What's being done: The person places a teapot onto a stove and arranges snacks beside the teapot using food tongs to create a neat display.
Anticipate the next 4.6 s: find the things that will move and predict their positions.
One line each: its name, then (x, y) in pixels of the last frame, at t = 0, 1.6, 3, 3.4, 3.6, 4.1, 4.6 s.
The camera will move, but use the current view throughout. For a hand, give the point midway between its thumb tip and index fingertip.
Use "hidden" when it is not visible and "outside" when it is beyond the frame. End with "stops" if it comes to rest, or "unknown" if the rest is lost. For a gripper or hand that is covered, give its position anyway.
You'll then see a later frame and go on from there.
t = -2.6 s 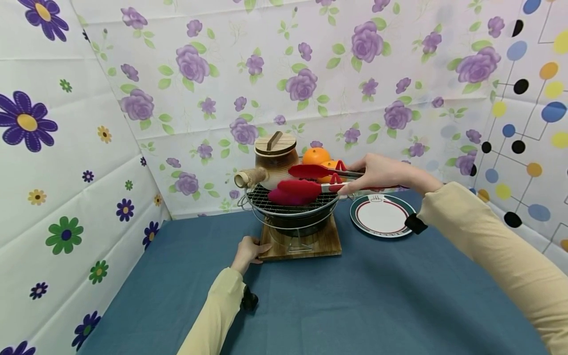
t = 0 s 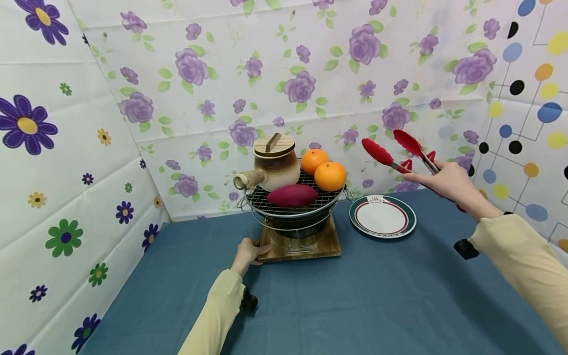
red food tongs: (415, 167) (451, 208) hidden hidden hidden (453, 224) (453, 224)
right hand: (413, 177) (443, 215) unknown

